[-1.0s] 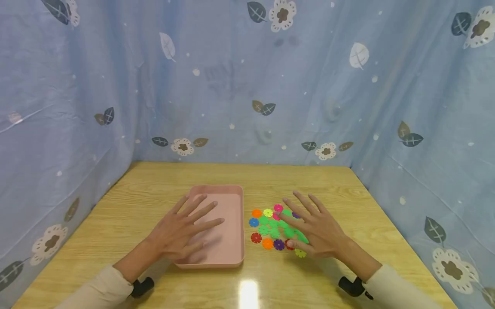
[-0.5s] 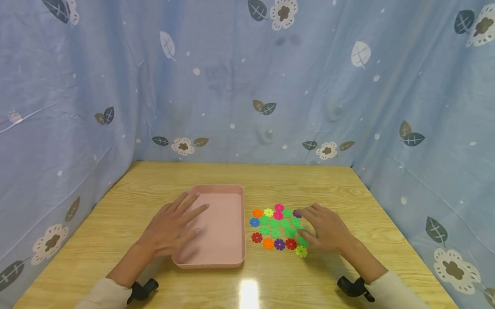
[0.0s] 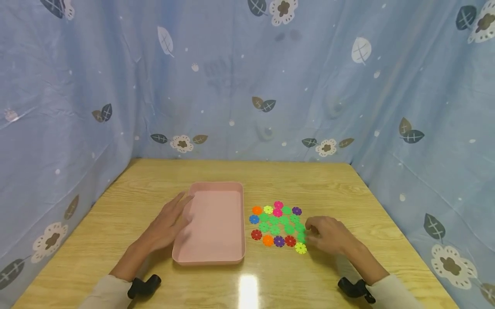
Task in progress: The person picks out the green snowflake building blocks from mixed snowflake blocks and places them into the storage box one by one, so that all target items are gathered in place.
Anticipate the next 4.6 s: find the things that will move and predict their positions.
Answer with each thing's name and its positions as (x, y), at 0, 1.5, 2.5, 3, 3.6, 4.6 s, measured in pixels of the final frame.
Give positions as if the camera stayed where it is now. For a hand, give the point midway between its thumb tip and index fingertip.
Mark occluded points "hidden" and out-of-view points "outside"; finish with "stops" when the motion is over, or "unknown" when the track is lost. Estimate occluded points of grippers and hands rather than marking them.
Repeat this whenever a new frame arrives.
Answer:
green snowflake block: (302, 238) (300, 226) (277, 202) (266, 198) (246, 188) (221, 188)
right hand: (308, 237) (305, 229) (278, 202) (268, 198) (248, 186) (223, 186)

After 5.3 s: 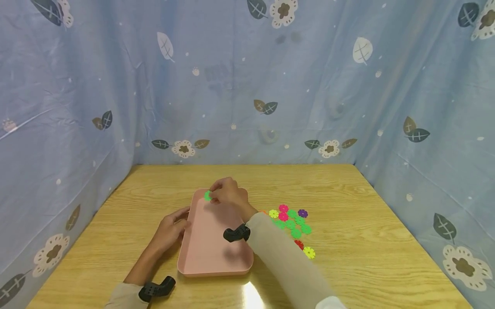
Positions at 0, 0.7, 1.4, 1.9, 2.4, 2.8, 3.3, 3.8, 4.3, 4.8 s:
green snowflake block: (207, 197) (206, 211) (197, 226) (193, 235) (194, 240) (194, 246) stops
right hand: (210, 195) (207, 210) (198, 226) (195, 234) (195, 238) (195, 243) (194, 244) (197, 245) (197, 242) (201, 225)

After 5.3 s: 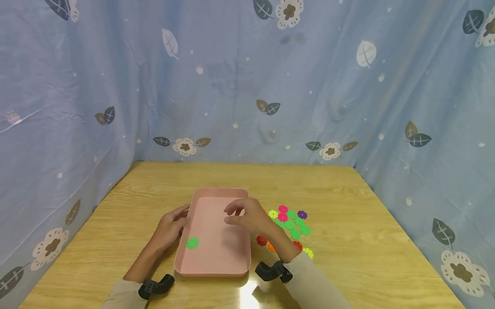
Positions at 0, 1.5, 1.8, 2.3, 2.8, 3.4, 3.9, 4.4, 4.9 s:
green snowflake block: (269, 222) (269, 222) (269, 222) (269, 222) (268, 223) (268, 215) (260, 205) (245, 208) (228, 216)
right hand: (225, 218) (269, 221) (270, 223) (271, 223) (272, 223) (271, 215) (262, 205) (246, 207) (230, 215)

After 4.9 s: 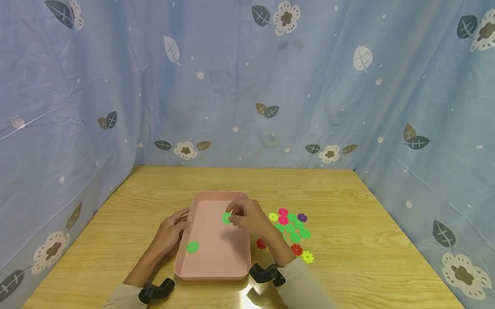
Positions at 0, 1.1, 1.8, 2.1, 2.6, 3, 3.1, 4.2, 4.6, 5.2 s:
green snowflake block: (227, 218) (207, 240) (207, 245) stops
right hand: (229, 217) (212, 237) (212, 243) (210, 243) (209, 243) (209, 241) (210, 240) (237, 220) (251, 220) (267, 226)

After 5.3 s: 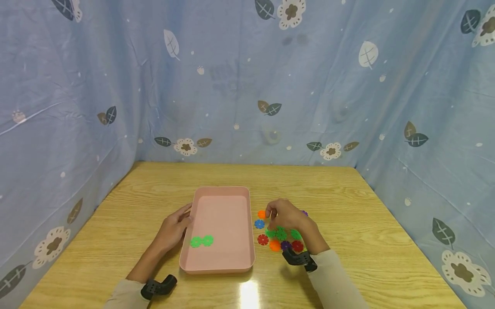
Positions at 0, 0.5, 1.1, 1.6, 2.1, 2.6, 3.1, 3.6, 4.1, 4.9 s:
green snowflake block: (271, 233) (269, 231) (269, 229) (270, 223) (269, 210) (261, 207) (252, 207) (242, 211) (233, 216) (220, 235)
right hand: (270, 226) (271, 234) (273, 230) (273, 222) (270, 210) (263, 205) (254, 204) (244, 209) (235, 215) (223, 232)

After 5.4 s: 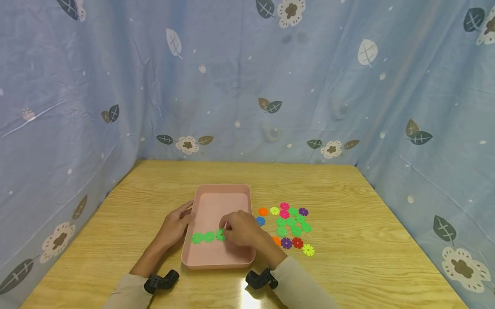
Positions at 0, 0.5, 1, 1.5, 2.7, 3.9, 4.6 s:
right hand: (223, 232) (224, 234) (225, 234) (225, 227) (272, 212) (285, 224) (282, 224)

